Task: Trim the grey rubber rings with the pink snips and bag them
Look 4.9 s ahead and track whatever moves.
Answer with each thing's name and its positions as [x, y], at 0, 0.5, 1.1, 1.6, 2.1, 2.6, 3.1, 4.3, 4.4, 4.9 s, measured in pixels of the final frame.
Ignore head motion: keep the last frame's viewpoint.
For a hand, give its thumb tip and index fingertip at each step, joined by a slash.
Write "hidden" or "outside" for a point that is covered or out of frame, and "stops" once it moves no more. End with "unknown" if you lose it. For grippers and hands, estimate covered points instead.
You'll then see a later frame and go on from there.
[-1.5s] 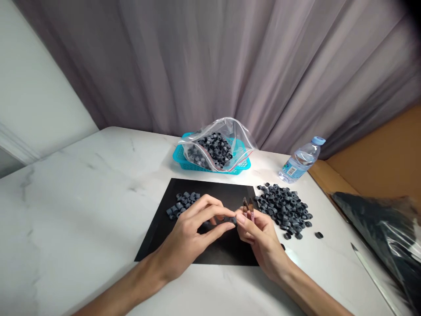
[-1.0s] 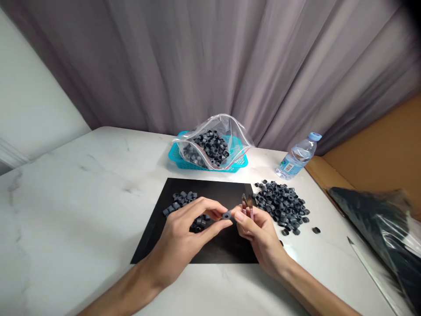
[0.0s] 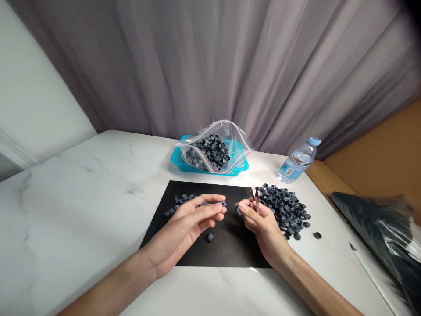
pink snips: [255, 203] [258, 199] [258, 199] [256, 203] [257, 205] [243, 226] [223, 251] [247, 212] stops
grey rubber ring: [224, 204] [225, 206] [231, 191] hidden hidden hidden hidden hidden hidden hidden
grey rubber ring: [238, 210] [241, 206] [242, 210] [237, 211] [228, 213] [226, 212] [222, 210] hidden hidden hidden
grey rubber ring: [210, 236] [210, 236] [210, 236] [210, 236] [210, 236] [210, 236] hidden [230, 221] stops
left hand: [221, 206]/[225, 197] [220, 204]/[228, 203] [225, 190]/[226, 188] [229, 221]/[235, 203] [229, 219]/[231, 210] [223, 211]/[233, 205] [216, 210]/[225, 205] [227, 230]/[238, 218] [228, 227]/[237, 219] [228, 226]/[234, 221]
right hand: [242, 204]/[240, 210] [247, 204]/[247, 212] [247, 205]/[243, 215] [243, 211]/[242, 213] [246, 208]/[243, 212] [224, 228]/[228, 228] [223, 239]/[212, 235] [238, 215]/[239, 236] stops

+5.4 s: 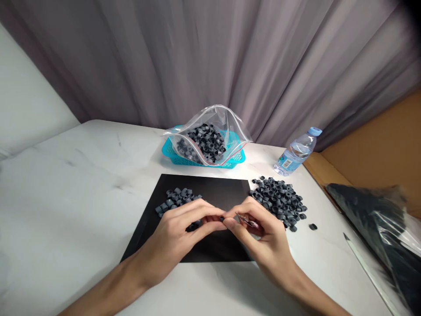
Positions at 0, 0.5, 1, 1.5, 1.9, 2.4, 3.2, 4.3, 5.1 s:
pink snips: [246, 223] [257, 205] [262, 191] [261, 195] [257, 200] [259, 206] [247, 222] [192, 196] [229, 209]
left hand: [219, 225]/[227, 222] [222, 219]/[224, 218] [223, 220]/[227, 212] [224, 220]/[232, 221] [217, 209]/[226, 217] [221, 213]/[229, 218] [225, 219]/[228, 232] [168, 197]/[170, 200] [174, 193]/[180, 194]
right hand: [229, 221]/[226, 224] [243, 202]/[245, 214] [256, 189]/[258, 197] [254, 193]/[252, 201] [249, 196]/[248, 208] [245, 200]/[242, 210] [231, 221]/[228, 224] [179, 198]/[179, 195] [215, 204]/[218, 209]

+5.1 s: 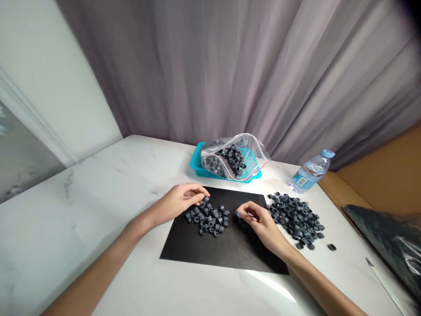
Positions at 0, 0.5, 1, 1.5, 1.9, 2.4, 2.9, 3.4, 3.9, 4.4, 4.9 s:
pink snips: [252, 216] [256, 220] [263, 243] [278, 246] [274, 224] [280, 213] [281, 212] [283, 217] [272, 235] [249, 229] [261, 213]
grey rubber ring: [206, 199] [218, 203] [233, 208] [235, 208] [237, 208] [240, 212] [243, 214] [242, 217] [241, 217] [237, 211] hidden
grey rubber ring: hidden [239, 236] hidden hidden hidden [256, 217] [255, 216] [252, 221] [250, 220] [243, 212] hidden
left hand: [207, 197]/[210, 199] [235, 209]/[236, 212] [233, 202]/[240, 206] [233, 203]/[242, 206] [237, 208]/[244, 208] [239, 212]/[246, 212] [244, 217]/[249, 213] [245, 222]/[250, 215] [245, 222]/[247, 218] [239, 212]/[243, 208] [241, 173]/[256, 162]
right hand: [239, 210]/[240, 216] [244, 213]/[241, 216] [248, 237]/[246, 238] [272, 256]/[268, 250] [259, 227]/[257, 229] [260, 216]/[251, 216] [259, 219]/[249, 213] [252, 228]/[251, 219] [249, 226]/[251, 213] [240, 219]/[236, 212] [248, 208]/[246, 211]

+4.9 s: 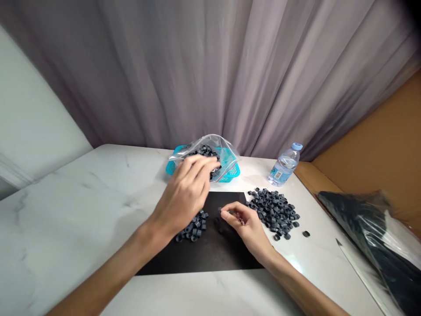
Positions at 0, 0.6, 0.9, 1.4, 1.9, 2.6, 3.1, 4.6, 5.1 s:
pink snips: [236, 216] [248, 219] [250, 220] [247, 220] [245, 219] [223, 171] [239, 214] [233, 215] [233, 216]
grey rubber ring: hidden [219, 221] [220, 219] [217, 223] [216, 226] [213, 222] [206, 209] [219, 213] [221, 216]
left hand: [210, 179]/[222, 167] [218, 230]/[222, 219] [218, 224]/[220, 220] [220, 228]/[224, 220] [214, 233]/[223, 225] [212, 232]/[216, 220] [209, 216]/[213, 207] [220, 217]/[222, 208] [223, 219]/[225, 210]
right hand: [222, 213]/[222, 216] [224, 217]/[222, 226] [226, 216]/[224, 222] [223, 218]/[223, 229] [225, 215]/[225, 230] [215, 164]/[213, 166] [213, 208]/[214, 211] [240, 221]/[230, 203] [240, 221]/[231, 203]

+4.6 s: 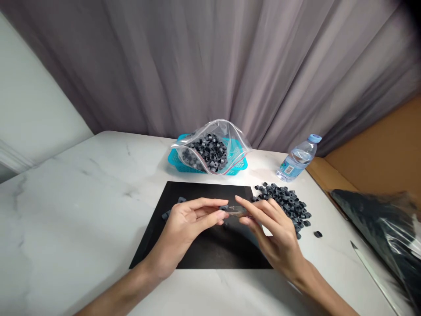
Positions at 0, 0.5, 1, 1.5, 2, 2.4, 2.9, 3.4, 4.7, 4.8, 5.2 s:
pink snips: [239, 211] [240, 213] [240, 215] [240, 216] [240, 215] [240, 216] [243, 215] [239, 216] [245, 197] [240, 203] [238, 209]
grey rubber ring: [224, 208] [227, 212] [228, 214] [230, 216] [229, 215] [229, 218] [229, 217] [228, 216] hidden hidden hidden
left hand: [226, 213]/[228, 203] [229, 216]/[231, 205] [228, 218]/[232, 210] [224, 215]/[230, 208] [225, 214]/[234, 209] [225, 214]/[233, 212] [227, 214]/[234, 210] [225, 214]/[232, 208] [227, 212]/[230, 208] [224, 196]/[227, 194] [213, 155]/[228, 144]
right hand: [246, 218]/[237, 198] [247, 218]/[240, 198] [247, 218]/[239, 199] [249, 219]/[240, 202] [249, 218]/[240, 202] [250, 219]/[241, 203] [253, 217]/[244, 202] [248, 219]/[239, 202] [249, 202]/[244, 191] [243, 206]/[239, 197] [240, 209]/[240, 205]

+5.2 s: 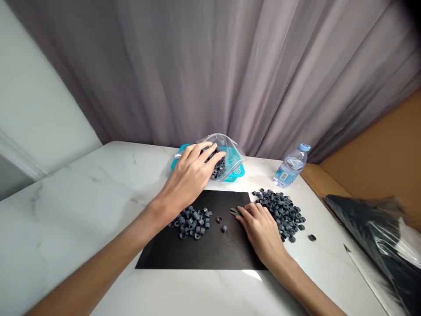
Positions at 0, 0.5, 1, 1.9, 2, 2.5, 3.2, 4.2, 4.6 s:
pink snips: [237, 213] [246, 221] [246, 221] [246, 221] [246, 221] [246, 221] [246, 221] hidden hidden
grey rubber ring: hidden hidden hidden [193, 209] [193, 209] [165, 186] [175, 192] [199, 208] [194, 197]
left hand: [213, 164]/[227, 153] [203, 167]/[217, 160] [184, 211]/[184, 211] [188, 205]/[196, 202] [189, 204]/[196, 202] [163, 184]/[170, 181] [172, 190]/[180, 190] [199, 215]/[205, 204] [192, 196]/[198, 201]
right hand: [239, 213]/[239, 210] [222, 234]/[220, 215] [227, 222]/[226, 225] [216, 166]/[214, 169] [217, 166]/[215, 169] [198, 189]/[194, 193] [182, 205]/[179, 210] [203, 209]/[206, 194] [206, 198]/[202, 201]

